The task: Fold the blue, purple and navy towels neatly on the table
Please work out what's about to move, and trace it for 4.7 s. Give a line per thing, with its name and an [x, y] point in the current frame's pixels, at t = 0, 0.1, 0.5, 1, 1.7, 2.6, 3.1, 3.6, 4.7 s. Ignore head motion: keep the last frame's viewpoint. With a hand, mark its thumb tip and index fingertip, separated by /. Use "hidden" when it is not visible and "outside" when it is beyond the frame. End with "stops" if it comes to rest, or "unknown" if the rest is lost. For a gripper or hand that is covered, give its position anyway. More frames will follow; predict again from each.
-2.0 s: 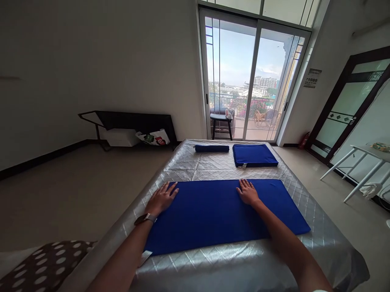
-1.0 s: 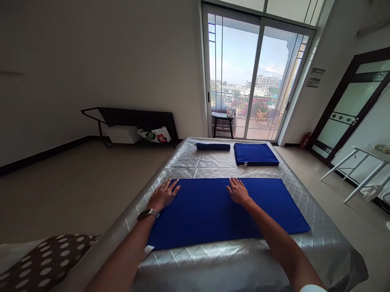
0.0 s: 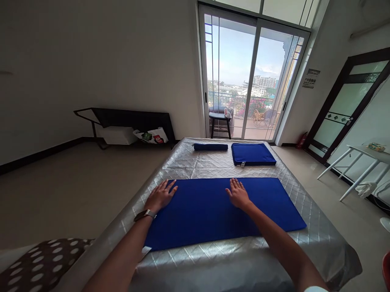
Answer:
blue towel: [219, 209] [219, 209] [219, 209] [219, 209] [219, 209] [217, 209] [203, 208] [182, 215] [176, 191]
left hand: [175, 187]/[174, 180] [175, 187]/[174, 180] [175, 187]/[174, 180] [175, 186]/[174, 180] [183, 182]/[182, 179] [299, 225]/[297, 226] [245, 210]/[252, 205] [131, 241]/[133, 237] [120, 188]/[124, 185]
right hand: [226, 188]/[229, 179] [219, 192]/[223, 182] [248, 198]/[250, 192] [231, 207]/[235, 194] [286, 193]/[285, 188] unknown

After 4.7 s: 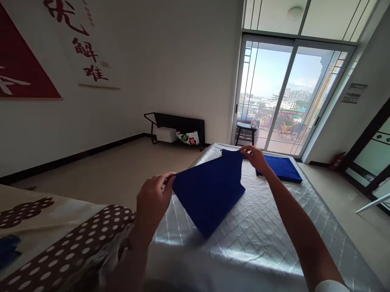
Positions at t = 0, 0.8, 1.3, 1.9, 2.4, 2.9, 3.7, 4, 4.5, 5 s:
blue towel: [211, 188] [254, 206] [291, 208] [250, 211] [252, 211] [257, 218] [257, 175] [251, 192] [246, 204] [246, 209]
left hand: [175, 177]/[176, 175] [215, 156]/[208, 159] [267, 182]/[265, 175] [214, 216]/[215, 218] [216, 217]/[216, 216] [211, 199]/[211, 192] [224, 151]/[221, 153] [220, 194]/[218, 194] [210, 214]/[210, 214] [205, 222]/[205, 222]
right hand: [240, 150]/[238, 150] [304, 170]/[297, 167] [314, 152]/[311, 151] [265, 222]/[264, 223] [285, 256]/[278, 252] [316, 225]/[308, 214] [299, 170]/[298, 169] [284, 214]/[281, 213] [282, 236]/[275, 235] [280, 242]/[274, 241]

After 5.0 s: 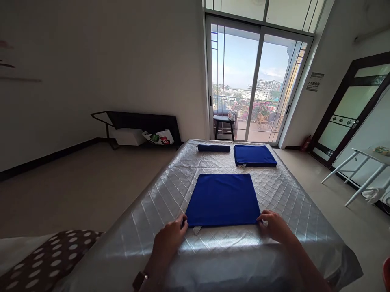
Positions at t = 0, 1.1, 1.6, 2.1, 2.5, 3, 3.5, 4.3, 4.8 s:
left hand: [184, 221]/[185, 221] [203, 215]/[200, 201] [245, 196]/[243, 188] [208, 196]/[201, 187] [208, 196]/[200, 188] [238, 184]/[239, 177] [206, 181]/[201, 175] [211, 182]/[207, 176] [207, 182]/[201, 176]
right hand: [259, 220]/[254, 220] [241, 194]/[244, 185] [242, 192]/[244, 183] [241, 190]/[245, 183] [241, 180]/[244, 174] stops

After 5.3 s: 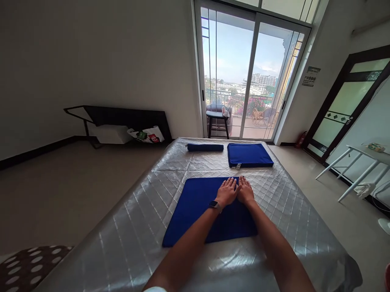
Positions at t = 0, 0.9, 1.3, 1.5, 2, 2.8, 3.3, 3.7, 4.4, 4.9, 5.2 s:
left hand: [238, 188]/[237, 178] [204, 184]/[197, 178] [209, 183]/[201, 176] [230, 188]/[229, 181] [195, 184]/[188, 178] [230, 197]/[227, 188] [194, 198]/[186, 190] [238, 209]/[238, 196] [170, 241]/[175, 232] [170, 243]/[173, 238] [178, 243]/[176, 235]

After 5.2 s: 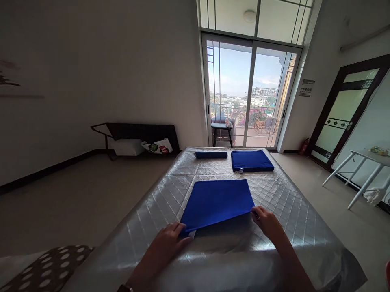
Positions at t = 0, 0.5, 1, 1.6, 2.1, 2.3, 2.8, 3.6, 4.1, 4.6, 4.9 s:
blue towel: [220, 203] [221, 200] [234, 221] [252, 154] [250, 154] [250, 156] [250, 158] [250, 158] [238, 167] [221, 177] [227, 189]
stack of folded blue towels: [252, 161] [252, 161] [252, 161] [252, 161] [252, 161] [252, 161] [252, 161] [252, 163] [236, 166] [212, 184] [219, 197]
left hand: [189, 236]/[187, 229] [179, 223]/[183, 221] [178, 193]/[188, 182] [227, 135]/[225, 138] [234, 160]/[236, 162] [233, 167]/[235, 168] [233, 166]/[232, 168] [232, 161]/[229, 163] [211, 149]/[209, 139] [179, 165]/[176, 148] [184, 173]/[182, 156]
right hand: [252, 212]/[249, 213] [256, 205]/[251, 202] [299, 194]/[293, 186] [279, 135]/[278, 136] [272, 160]/[269, 159] [272, 166]/[269, 164] [271, 167]/[269, 167] [271, 163]/[273, 164] [271, 151]/[272, 143] [266, 165]/[269, 150] [267, 160]/[269, 154]

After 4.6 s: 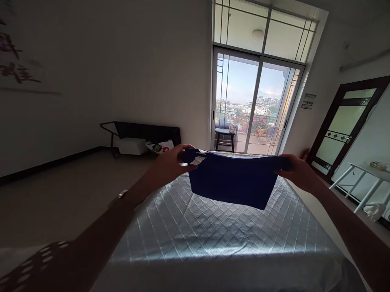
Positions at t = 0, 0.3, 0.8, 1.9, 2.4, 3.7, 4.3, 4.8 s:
blue towel: [233, 179] [238, 190] [234, 194] [235, 199] [240, 237] [228, 199] [228, 208] [228, 209]
stack of folded blue towels: [233, 182] [238, 194] [234, 198] [235, 202] [240, 240] [228, 223] [229, 237] [229, 237]
left hand: [197, 166]/[194, 151] [199, 173]/[197, 158] [198, 182]/[190, 182] [195, 187]/[186, 193] [190, 190]/[188, 191] [189, 218]/[195, 220] [194, 226]/[201, 225] [215, 221]/[208, 207]
right hand: [274, 171]/[275, 158] [274, 167]/[276, 161] [277, 172]/[279, 175] [285, 187]/[284, 188] [294, 191]/[290, 189] [267, 218]/[260, 218] [260, 222]/[256, 222] [247, 218]/[252, 207]

